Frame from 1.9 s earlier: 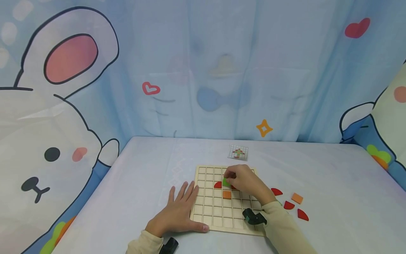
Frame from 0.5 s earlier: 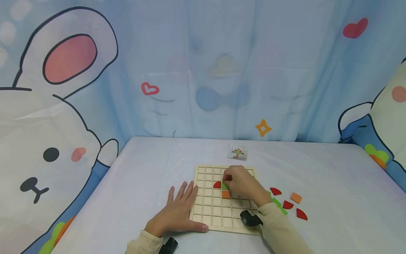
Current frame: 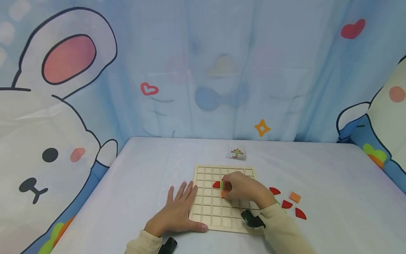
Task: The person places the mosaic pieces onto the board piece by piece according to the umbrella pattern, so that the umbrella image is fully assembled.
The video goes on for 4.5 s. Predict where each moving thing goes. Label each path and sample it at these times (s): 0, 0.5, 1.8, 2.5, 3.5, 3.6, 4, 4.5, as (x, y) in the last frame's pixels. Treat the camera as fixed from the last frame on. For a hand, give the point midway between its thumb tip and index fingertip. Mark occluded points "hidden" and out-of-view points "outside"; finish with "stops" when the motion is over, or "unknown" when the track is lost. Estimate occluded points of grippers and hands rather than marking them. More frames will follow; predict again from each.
red quarter-circle tile: (275, 190) (275, 190) (271, 189) (247, 174) (208, 186) (207, 188) (207, 192) (208, 193)
right hand: (235, 192) (235, 187) (281, 187) (257, 170) (220, 182) (220, 183) (219, 186) (221, 188)

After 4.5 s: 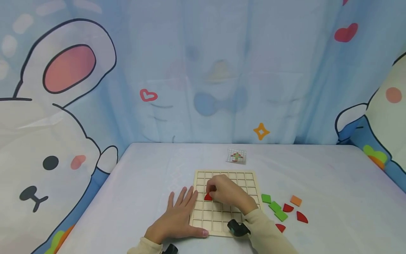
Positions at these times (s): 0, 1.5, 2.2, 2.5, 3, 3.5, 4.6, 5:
green square tile: (266, 198) (266, 198) (265, 198) (265, 198) (267, 187) (249, 186) (218, 190) (217, 194)
right hand: (221, 192) (265, 179) (272, 196) (272, 196) (272, 188) (258, 182) (231, 186) (228, 190)

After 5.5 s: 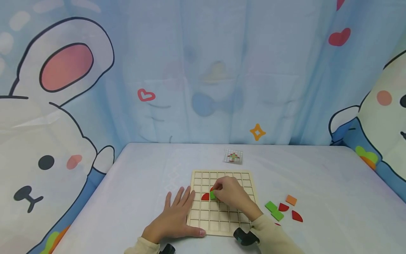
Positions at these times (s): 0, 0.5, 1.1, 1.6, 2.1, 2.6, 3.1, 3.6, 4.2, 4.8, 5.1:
green square tile: (271, 207) (271, 207) (271, 207) (271, 207) (271, 206) (271, 205) (270, 204) (270, 203) (253, 200) (238, 194) (233, 192)
right hand: (225, 190) (225, 191) (225, 190) (227, 183) (247, 181) (269, 192) (274, 203) (273, 203) (263, 196) (248, 190) (244, 188)

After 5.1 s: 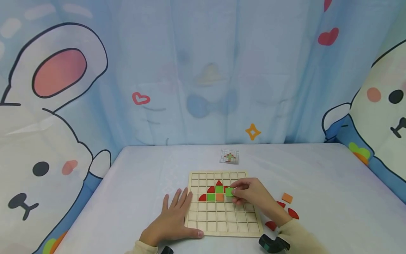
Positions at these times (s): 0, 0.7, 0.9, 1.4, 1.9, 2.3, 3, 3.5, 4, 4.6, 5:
red quarter-circle tile: (293, 213) (293, 213) (293, 213) (293, 213) (293, 213) (293, 213) (293, 213) (293, 213) (293, 213) (293, 212) (279, 204)
right hand: (241, 188) (240, 191) (240, 190) (239, 191) (240, 191) (242, 189) (272, 186) (286, 190) (298, 204) (297, 211) (286, 200)

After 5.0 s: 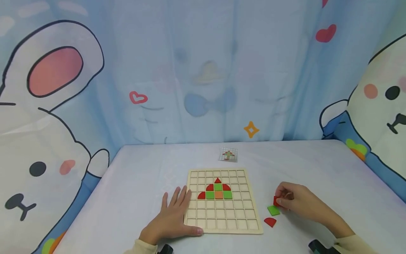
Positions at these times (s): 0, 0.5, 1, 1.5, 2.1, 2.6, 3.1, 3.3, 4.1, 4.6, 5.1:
red quarter-circle tile: (277, 201) (247, 188) (239, 185) (238, 188) (237, 192) stops
right hand: (285, 197) (257, 185) (248, 183) (248, 185) (246, 189) (247, 191) (246, 191) (246, 191) (248, 186) (261, 181) (273, 192)

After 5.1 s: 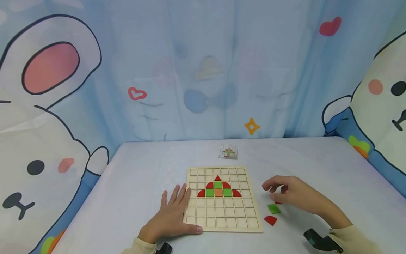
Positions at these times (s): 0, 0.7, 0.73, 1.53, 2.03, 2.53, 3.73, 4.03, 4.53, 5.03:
green square tile: (274, 209) (274, 209) (274, 208) (270, 203) (251, 195) (237, 194) (219, 201) stops
right hand: (274, 191) (280, 208) (280, 208) (275, 200) (260, 190) (248, 189) (229, 196) (229, 196) (230, 196) (245, 183)

